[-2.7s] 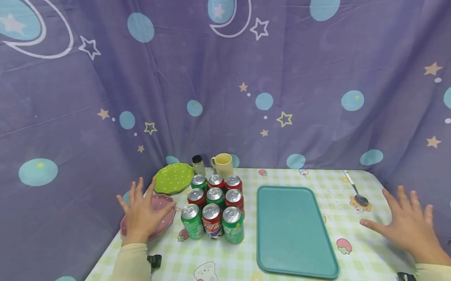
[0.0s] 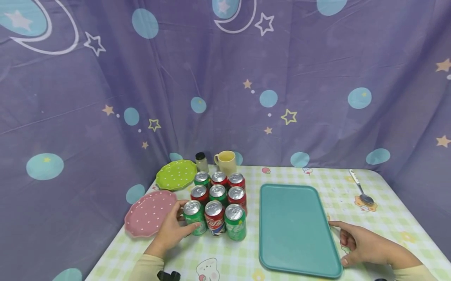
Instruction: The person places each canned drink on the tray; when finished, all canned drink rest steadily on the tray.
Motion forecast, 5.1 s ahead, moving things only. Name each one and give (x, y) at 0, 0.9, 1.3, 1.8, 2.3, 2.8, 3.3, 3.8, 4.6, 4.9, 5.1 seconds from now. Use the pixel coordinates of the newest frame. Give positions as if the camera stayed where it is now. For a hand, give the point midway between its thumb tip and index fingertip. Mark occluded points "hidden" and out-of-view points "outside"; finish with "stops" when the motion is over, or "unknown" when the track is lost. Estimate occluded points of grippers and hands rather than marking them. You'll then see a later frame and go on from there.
green soda can: (195, 218) (180, 203) (194, 189) (237, 182) (276, 184) (300, 191) (308, 195) (311, 193) stops
left hand: (190, 213) (173, 198) (187, 184) (231, 177) (272, 179) (297, 185) (306, 187) (308, 186) (311, 184) (310, 183) (309, 180)

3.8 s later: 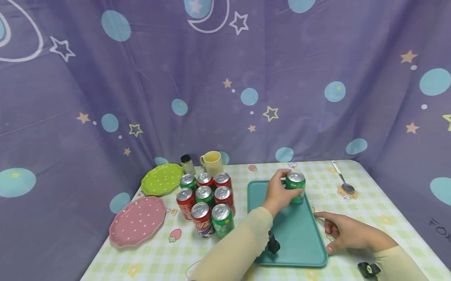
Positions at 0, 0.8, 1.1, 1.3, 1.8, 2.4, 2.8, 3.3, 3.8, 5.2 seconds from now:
red cola can with blue print: (202, 219) (202, 219) (202, 219) (202, 219) (202, 219) (202, 219) (202, 219) (202, 219) (200, 220) (191, 212)
left hand: (292, 180) (295, 178) (294, 178) (292, 174) (257, 184) (186, 198) (182, 203) (192, 214) (198, 217) (185, 208)

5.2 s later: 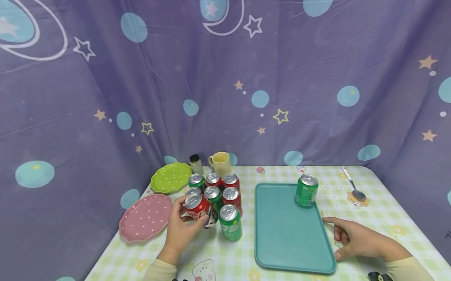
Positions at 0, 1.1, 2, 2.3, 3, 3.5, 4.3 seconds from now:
red cola can with blue print: (201, 210) (243, 184) (282, 192) (285, 192) stops
left hand: (194, 206) (236, 179) (279, 185) (281, 184) (283, 182) (282, 181) (252, 187)

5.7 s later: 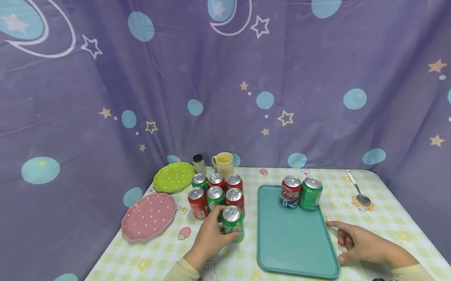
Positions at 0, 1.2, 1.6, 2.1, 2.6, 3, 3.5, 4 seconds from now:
green Sprite can: (233, 223) (247, 196) (267, 190) (270, 189) stops
left hand: (230, 220) (240, 191) (262, 184) (266, 183) (268, 184) (267, 184) (268, 181) (236, 173)

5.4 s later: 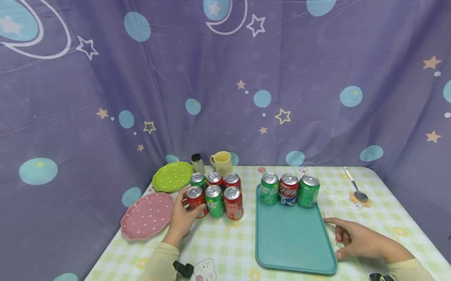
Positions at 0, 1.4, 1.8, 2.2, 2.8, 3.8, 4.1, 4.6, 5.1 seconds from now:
red cola can: (197, 201) (188, 195) (191, 191) (206, 189) (249, 191) (302, 204) (307, 205) (314, 205) (314, 206)
left hand: (193, 195) (182, 190) (185, 186) (200, 183) (244, 186) (300, 198) (305, 198) (309, 199) (310, 200)

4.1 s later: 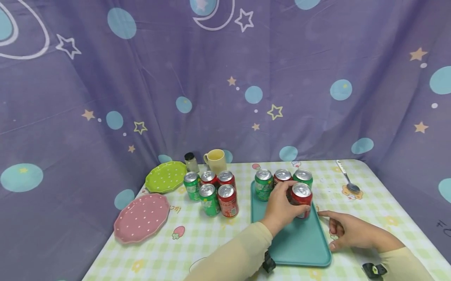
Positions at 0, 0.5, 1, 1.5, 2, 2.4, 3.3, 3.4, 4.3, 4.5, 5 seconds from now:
green Sprite can: (209, 200) (209, 200) (209, 200) (209, 200) (209, 200) (209, 200) (208, 201) (208, 201) (207, 201) (207, 201) (200, 194)
left hand: (298, 194) (303, 194) (303, 195) (295, 190) (258, 182) (223, 184) (204, 196) (204, 196) (205, 197) (205, 197) (197, 192)

